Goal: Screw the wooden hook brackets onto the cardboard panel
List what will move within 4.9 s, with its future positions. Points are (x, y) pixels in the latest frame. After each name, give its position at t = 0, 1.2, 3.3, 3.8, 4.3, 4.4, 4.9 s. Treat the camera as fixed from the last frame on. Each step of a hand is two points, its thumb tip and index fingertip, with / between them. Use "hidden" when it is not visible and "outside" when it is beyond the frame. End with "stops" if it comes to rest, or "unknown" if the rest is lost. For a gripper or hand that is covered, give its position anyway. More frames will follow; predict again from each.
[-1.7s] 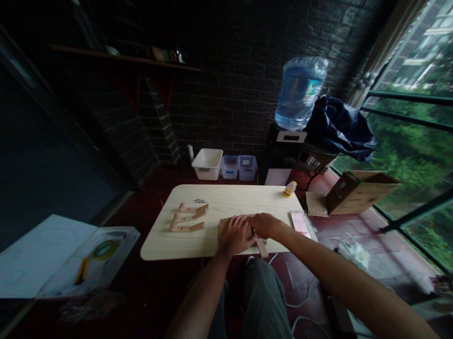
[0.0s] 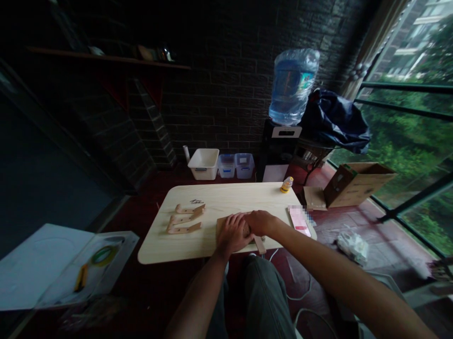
right hand: (253, 229)/(245, 220) (255, 231)/(252, 227) (252, 231)/(247, 223) stops

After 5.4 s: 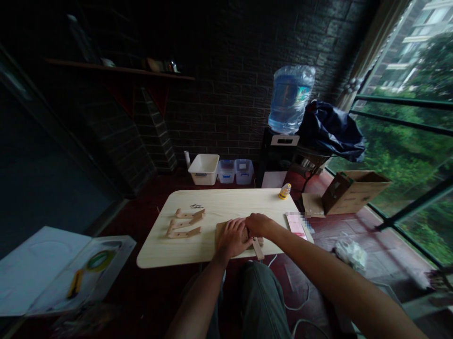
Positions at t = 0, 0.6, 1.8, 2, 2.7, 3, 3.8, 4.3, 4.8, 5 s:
right hand: (251, 234)/(249, 227) (250, 232)/(242, 226) (248, 235)/(243, 226) (248, 236)/(240, 226) (249, 234)/(243, 226) stops

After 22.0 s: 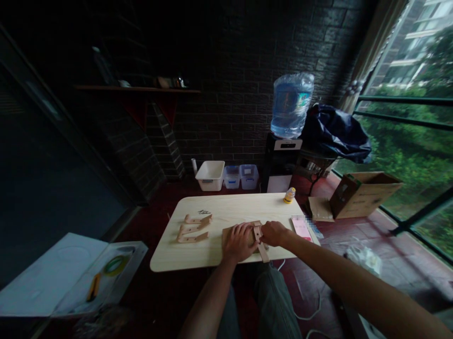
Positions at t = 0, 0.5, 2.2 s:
right hand: (260, 239)/(264, 232) (262, 237)/(260, 235) (261, 237)/(254, 230)

